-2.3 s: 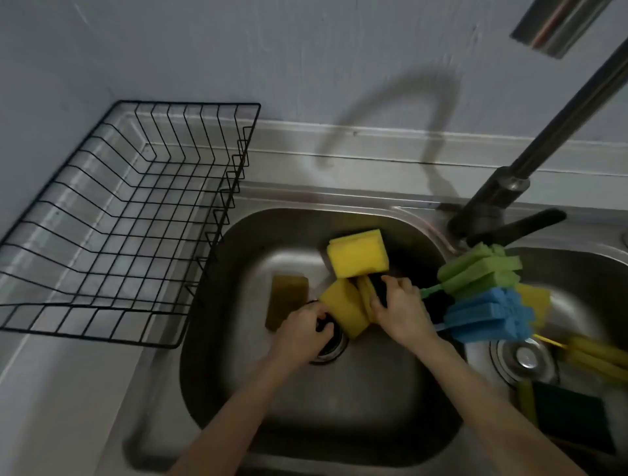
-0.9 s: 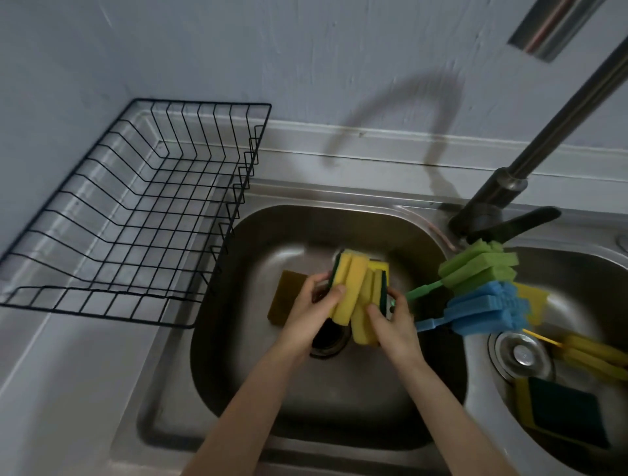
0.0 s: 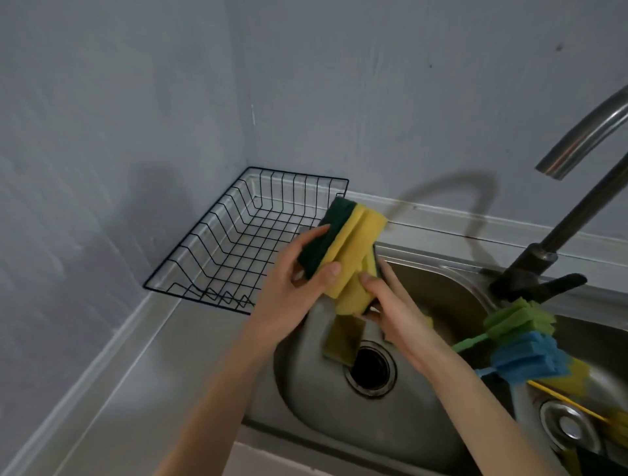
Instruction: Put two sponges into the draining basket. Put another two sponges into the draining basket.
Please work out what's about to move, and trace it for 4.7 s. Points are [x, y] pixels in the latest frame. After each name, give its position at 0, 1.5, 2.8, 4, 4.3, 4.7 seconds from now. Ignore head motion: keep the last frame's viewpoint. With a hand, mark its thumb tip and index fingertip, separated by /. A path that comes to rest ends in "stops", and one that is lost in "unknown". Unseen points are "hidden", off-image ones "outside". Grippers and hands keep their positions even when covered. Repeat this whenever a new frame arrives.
yellow sponge with green scouring pad: [342, 245] [248, 228] [260, 226] stops
yellow sponge with green scouring pad: [359, 285] [268, 207] stops
yellow sponge with dark green scouring pad: [427, 322] [427, 322] [427, 322] [427, 322] [405, 325] [407, 321]
left hand: [338, 262]/[327, 225] [239, 240]/[243, 218] [252, 235]/[260, 214] [385, 295]/[379, 271] [359, 321]/[347, 306] [352, 343]/[330, 321]
right hand: [354, 270]/[361, 243] [271, 211]/[274, 187] [268, 227]/[278, 229] [408, 290]/[407, 268] [400, 324]/[401, 301] [393, 330]/[396, 298]

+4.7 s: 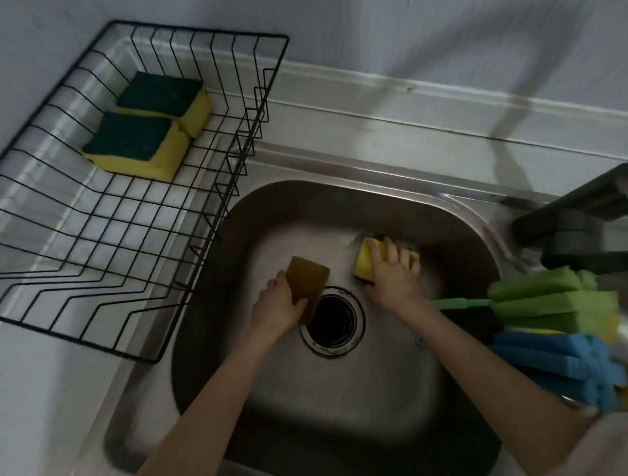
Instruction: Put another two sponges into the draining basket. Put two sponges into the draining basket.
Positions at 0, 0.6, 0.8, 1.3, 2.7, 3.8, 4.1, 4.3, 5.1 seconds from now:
dark yellow sponge with green scouring pad: [306, 286] [317, 278] [325, 257] [209, 228] [3, 219] [84, 237] [82, 241] [80, 241] [75, 242]
yellow sponge with dark green scouring pad: [385, 262] [377, 263] [408, 226] [345, 174] [134, 182] [107, 182] stops
left hand: [306, 299]/[282, 267] [320, 293]/[295, 253] [331, 284]/[298, 228] [159, 285]/[105, 196] outside [8, 263]/[49, 231] [21, 253]/[57, 234] [25, 252]/[63, 236] [109, 314]/[131, 256]
right hand: [362, 280]/[371, 234] [350, 265]/[385, 213] [391, 217]/[441, 180] [358, 184]/[419, 132] [106, 222]/[127, 161] [70, 225]/[94, 222] [76, 237]/[103, 226] [70, 235]/[109, 219] [199, 308]/[202, 220]

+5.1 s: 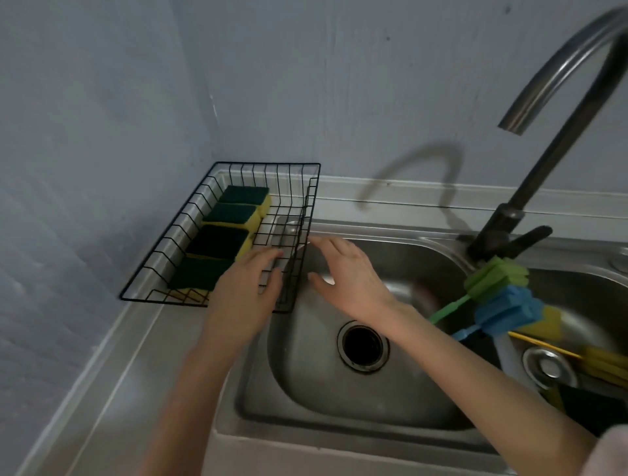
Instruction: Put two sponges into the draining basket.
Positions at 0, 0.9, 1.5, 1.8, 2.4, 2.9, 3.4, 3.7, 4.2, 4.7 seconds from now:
yellow sponge with green scouring pad: [546, 323] [546, 323] [546, 323] [535, 316] [561, 325] [614, 311] [589, 275] [498, 271] [356, 259] [224, 210]
yellow sponge with green scouring pad: [584, 404] [584, 404] [584, 404] [591, 416] [591, 421] [610, 397] [603, 368] [516, 343] [368, 337] [285, 259]
left hand: [283, 267]/[288, 244] [569, 340]/[557, 310] [555, 331]/[535, 310] [531, 314]/[501, 301] [563, 324]/[531, 317] [609, 310]/[573, 286] [584, 284]/[543, 248] [496, 279]/[454, 253] [349, 267]/[312, 242] [220, 213]/[191, 190]
right hand: [314, 273]/[312, 232] [588, 320]/[578, 279] [580, 411]/[550, 362] [573, 415]/[546, 371] [574, 418]/[546, 377] [592, 382]/[574, 353] [596, 337]/[572, 338] [512, 315]/[486, 325] [357, 328]/[351, 299] [275, 256]/[279, 219]

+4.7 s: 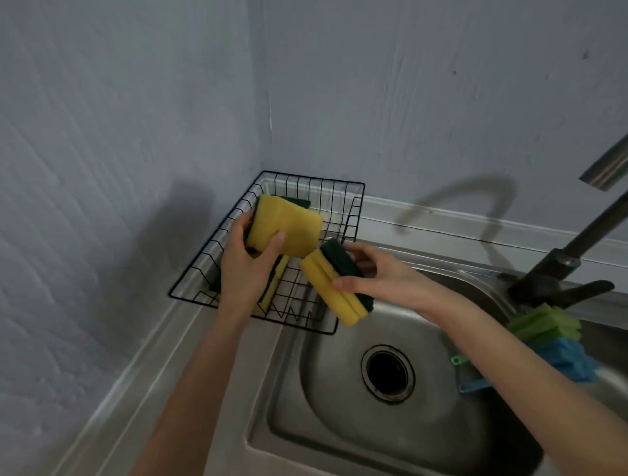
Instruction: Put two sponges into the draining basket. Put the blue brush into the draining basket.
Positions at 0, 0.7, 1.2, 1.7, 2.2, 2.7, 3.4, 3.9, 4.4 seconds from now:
yellow sponge with green scouring pad: [285, 227] [251, 209] [252, 208] [271, 204] [275, 213] [277, 214] [272, 214] stops
yellow sponge with green scouring pad: [337, 282] [294, 192] [281, 195] [288, 193] stops
blue sponge brush: [563, 359] [563, 359] [563, 359] [563, 359] [563, 359] [563, 359] [563, 359] [563, 359] [547, 365]
left hand: [282, 230]/[256, 204] [245, 219]/[237, 188] [248, 223]/[245, 190] [250, 211]/[258, 176] [256, 210]/[259, 190] [266, 216]/[271, 200] [359, 257]/[363, 230] [480, 354]/[475, 325] [552, 396]/[532, 360]
right hand: [331, 279]/[334, 241] [289, 200]/[292, 172] [279, 201]/[280, 178] [292, 187]/[288, 197] [287, 211]/[299, 209] [289, 209]/[302, 215] [380, 263]/[380, 239] [519, 332]/[511, 310] [547, 364]/[541, 335]

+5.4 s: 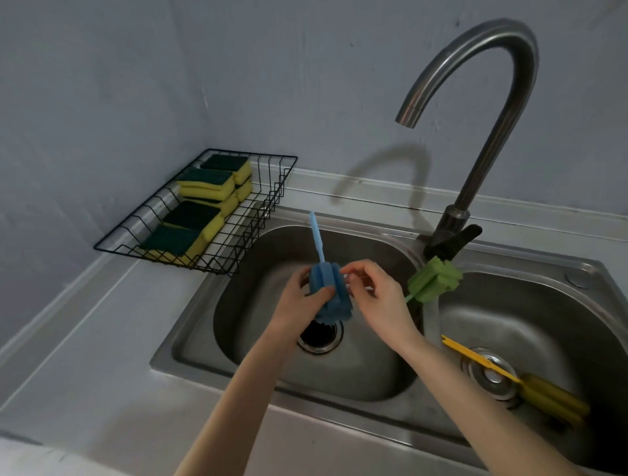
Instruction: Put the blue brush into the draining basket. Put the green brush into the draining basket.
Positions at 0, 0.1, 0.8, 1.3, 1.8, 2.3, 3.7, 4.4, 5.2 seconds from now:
blue sponge brush: [330, 292] [322, 289] [251, 251] [248, 182] [271, 182] [270, 184] [265, 185] stops
green sponge brush: [434, 280] [434, 280] [434, 280] [434, 280] [434, 280] [434, 280] [429, 277] [371, 268] [242, 248]
left hand: [333, 286]/[320, 263] [321, 284]/[312, 258] [238, 242]/[239, 203] [237, 177]/[242, 151] [261, 182]/[262, 164] [258, 180]/[263, 163] [419, 305]/[404, 274] [366, 252]/[362, 243] [238, 249]/[249, 214]
right hand: [348, 274]/[338, 270] [344, 264]/[334, 259] [291, 158]/[284, 162] [292, 124]/[289, 127] [301, 145]/[300, 144] [301, 160]/[312, 155] [426, 282]/[436, 257] [354, 295]/[373, 271] [328, 172]/[317, 173]

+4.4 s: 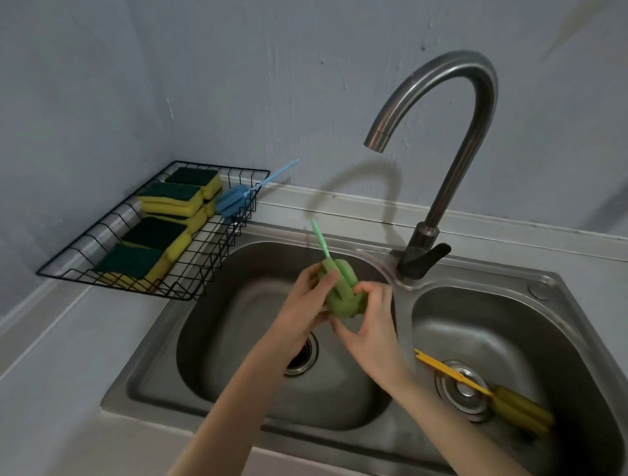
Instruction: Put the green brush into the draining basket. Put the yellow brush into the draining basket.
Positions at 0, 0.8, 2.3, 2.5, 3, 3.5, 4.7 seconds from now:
green sponge brush: [343, 289] [215, 273] [224, 217] [219, 215] stops
yellow sponge brush: [521, 410] [521, 410] [521, 410] [521, 410] [521, 410] [521, 410] [514, 429]
left hand: [338, 273]/[335, 263] [200, 277]/[211, 239] [229, 214]/[228, 193] [234, 214]/[237, 190] [320, 274]/[326, 247] [431, 341]/[429, 313] [461, 372]/[467, 375]
right hand: [326, 318]/[345, 293] [298, 192]/[286, 193] [272, 198]/[278, 193] [277, 213]/[283, 204] [351, 278]/[349, 257] [460, 342]/[450, 317] [468, 382]/[465, 380]

